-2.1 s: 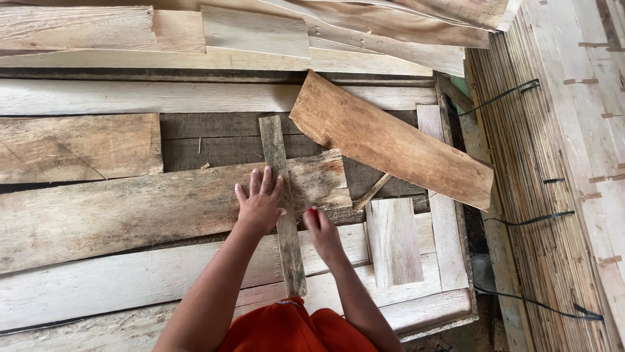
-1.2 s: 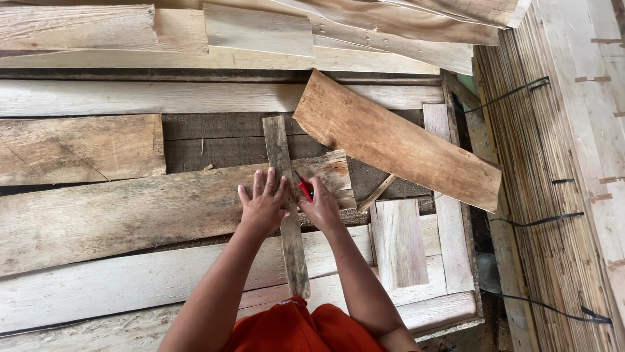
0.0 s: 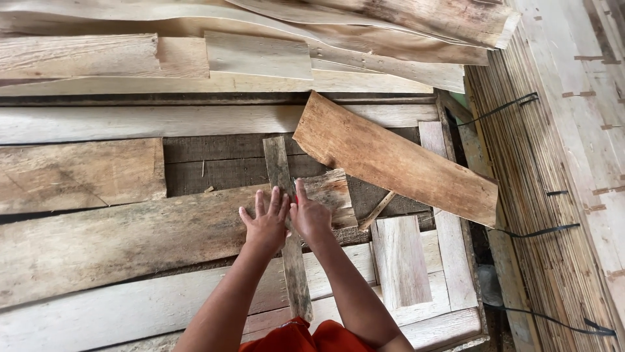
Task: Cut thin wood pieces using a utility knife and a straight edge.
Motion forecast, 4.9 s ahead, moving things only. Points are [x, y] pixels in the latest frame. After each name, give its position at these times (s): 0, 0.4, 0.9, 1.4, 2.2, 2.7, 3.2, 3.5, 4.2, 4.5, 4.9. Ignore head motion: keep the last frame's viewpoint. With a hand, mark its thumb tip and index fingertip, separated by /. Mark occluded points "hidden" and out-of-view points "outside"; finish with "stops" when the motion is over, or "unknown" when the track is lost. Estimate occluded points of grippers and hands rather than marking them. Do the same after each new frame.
red utility knife: [295, 200] hidden hidden hidden hidden hidden hidden hidden hidden hidden [305, 238]
right hand: [292, 208]/[298, 182] [290, 209]/[294, 183] [294, 225]/[295, 197] [300, 260]/[302, 228] [298, 279]/[308, 241] [294, 213]/[300, 185] [292, 214]/[294, 186] [295, 236]/[296, 208] [300, 275]/[305, 240] [298, 281]/[306, 244] [302, 245]/[307, 213]

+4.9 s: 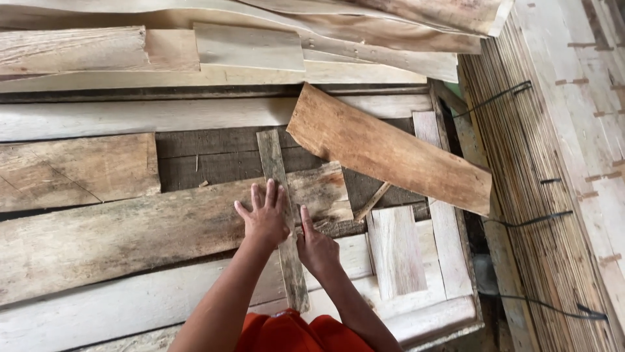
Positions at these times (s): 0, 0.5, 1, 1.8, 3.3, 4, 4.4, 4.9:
red utility knife: [301, 231] hidden hidden hidden [307, 252] [303, 251] [344, 245] [305, 257]
wooden straight edge: [283, 221] [284, 222] [284, 223] [284, 224] [284, 227] [290, 229] [337, 223] [340, 211]
long stained veneer sheet: [132, 237] [132, 237] [132, 237] [132, 237] [132, 237] [132, 237] [122, 236] [92, 230]
left hand: [284, 233]/[281, 192] [284, 230]/[281, 192] [282, 231]/[281, 193] [285, 231]/[283, 186] [288, 239]/[282, 194] [260, 227]/[260, 185] [244, 230]/[252, 204] [194, 244]/[200, 244]
right hand: [299, 237]/[303, 206] [290, 233]/[295, 199] [291, 240]/[295, 208] [296, 274]/[303, 240] [288, 256]/[308, 244] [287, 266]/[304, 244] [326, 250]/[347, 239] [288, 248]/[295, 240]

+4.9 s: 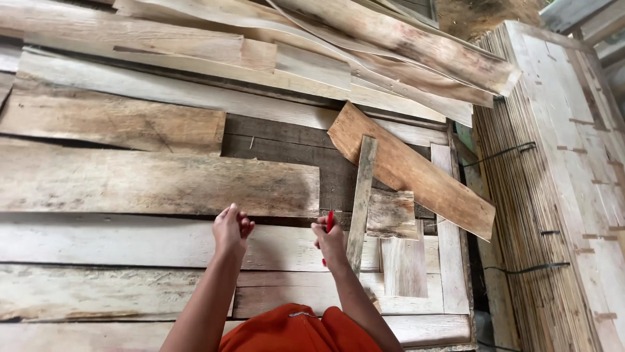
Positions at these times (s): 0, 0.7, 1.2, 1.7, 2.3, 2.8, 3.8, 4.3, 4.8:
red utility knife: [329, 231] [336, 226] [342, 245] [329, 267] stops
wooden straight edge: [360, 205] [360, 205] [360, 205] [360, 205] [370, 206] [377, 206] stops
long stained veneer sheet: [146, 183] [196, 182] stops
square stained veneer offcut: [392, 214] [392, 214] [392, 214] [392, 214] [402, 226] [422, 225] [405, 210] [394, 187] [365, 228]
small pale veneer piece: [404, 264] [404, 264] [404, 264] [404, 264] [396, 268] [410, 272] [402, 261] [413, 227] hidden
orange-brown veneer sheet: [410, 171] [410, 171] [410, 171] [410, 171] [410, 171] [410, 171] [441, 162] [432, 137] [339, 173]
left hand: [235, 205]/[238, 208] [249, 212]/[256, 215] [315, 238]/[313, 235] [344, 242]/[345, 232] [376, 244]/[376, 236] [403, 235]/[387, 226] [395, 223]/[386, 218] [397, 204]/[396, 199] [356, 203]/[348, 198]
right hand: [313, 225]/[318, 222] [326, 229]/[337, 224] [333, 255]/[344, 246] [374, 249]/[383, 241] [415, 253]/[419, 252] [436, 254]/[444, 248] [466, 200]/[462, 198] [478, 214]/[478, 210] [404, 228]/[395, 233]

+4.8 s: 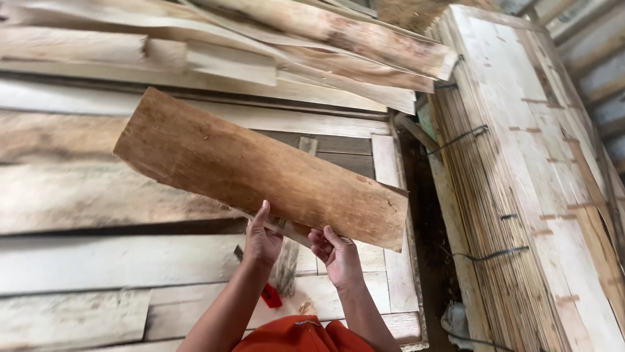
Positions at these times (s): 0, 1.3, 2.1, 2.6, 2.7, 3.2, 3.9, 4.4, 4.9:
red utility knife: [264, 286] [264, 286] [247, 265] [259, 266] [276, 261] [290, 239] [189, 228] [185, 218] [234, 221]
wooden straight edge: [292, 240] [292, 240] [292, 240] [293, 210] [293, 211] [294, 211] [188, 191] [191, 186] [256, 163]
long stained veneer sheet: [88, 198] [88, 198] [88, 198] [88, 198] [88, 198] [88, 198] [88, 198] outside outside
square stained veneer offcut: [285, 228] outside hidden hidden hidden hidden outside stops
orange-brown veneer sheet: [259, 171] outside outside stops
left hand: [267, 202]/[266, 197] outside [177, 287]/[182, 270] [251, 284]/[250, 271] [248, 282]/[248, 269] [234, 274]/[235, 265] [88, 232]/[85, 230] [49, 220]/[56, 219] [76, 214]/[75, 223]
right hand: [326, 224]/[318, 231] outside [252, 278]/[254, 268] [262, 283]/[271, 271] [275, 273]/[286, 264] [280, 252]/[300, 247] [176, 227]/[186, 225] [173, 216]/[182, 213] [222, 211]/[232, 206]

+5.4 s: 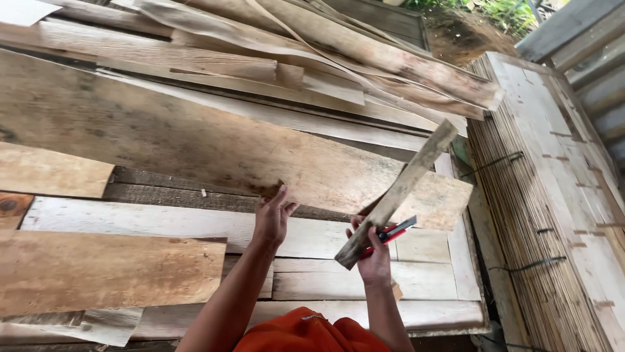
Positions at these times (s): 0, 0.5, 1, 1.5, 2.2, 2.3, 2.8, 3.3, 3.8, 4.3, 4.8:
red utility knife: [389, 235] [380, 257] [375, 225] [449, 139] [425, 219] [399, 224] [342, 222] [330, 222] [370, 225] [358, 222] [349, 221]
wooden straight edge: [396, 195] [386, 229] [352, 246] stops
long stained veneer sheet: [225, 149] [224, 119] [248, 86] outside [478, 166] [426, 175] [331, 176] [292, 173] [301, 177] [300, 190] [308, 188]
left hand: [285, 186]/[281, 183] [296, 170]/[298, 182] [329, 173]/[333, 175] [467, 182]/[458, 127] [401, 223]/[449, 190] [369, 220]/[415, 188] [291, 199]/[312, 181] [280, 188]/[291, 177] [292, 183]/[296, 181] [296, 176]/[301, 160] [297, 210]/[300, 172]
right hand: [370, 223]/[369, 218] [363, 251]/[363, 249] [355, 215]/[377, 205] [428, 142]/[446, 139] [432, 191]/[442, 186] [405, 195]/[413, 192] [343, 198]/[346, 203] [320, 208]/[323, 214] [352, 219]/[360, 226] [347, 214]/[356, 219] [340, 210]/[349, 216]

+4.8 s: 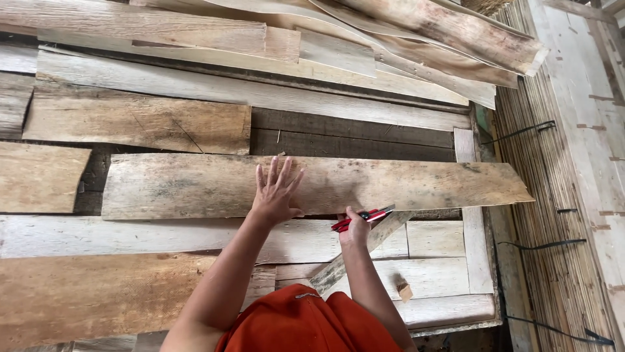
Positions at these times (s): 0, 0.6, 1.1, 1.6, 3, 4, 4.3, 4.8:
red utility knife: [359, 219] [373, 225] [373, 255] [382, 258] [408, 253] [365, 266] [364, 266] [370, 264]
wooden straight edge: [363, 245] [363, 245] [366, 246] [376, 242] [389, 232] [395, 223] stops
left hand: [301, 216]/[303, 172] [295, 211]/[299, 179] [338, 265]/[337, 252] [338, 269]/[333, 258] [319, 259]/[321, 231] [326, 260]/[328, 221] [325, 258]/[326, 221] [324, 256]/[326, 222]
right hand: [349, 206]/[359, 213] [352, 225]/[363, 228] [354, 258]/[363, 259] [363, 256]/[371, 258] [392, 260]/[397, 259] [360, 278]/[368, 272] [360, 276]/[367, 269] [365, 275]/[370, 271]

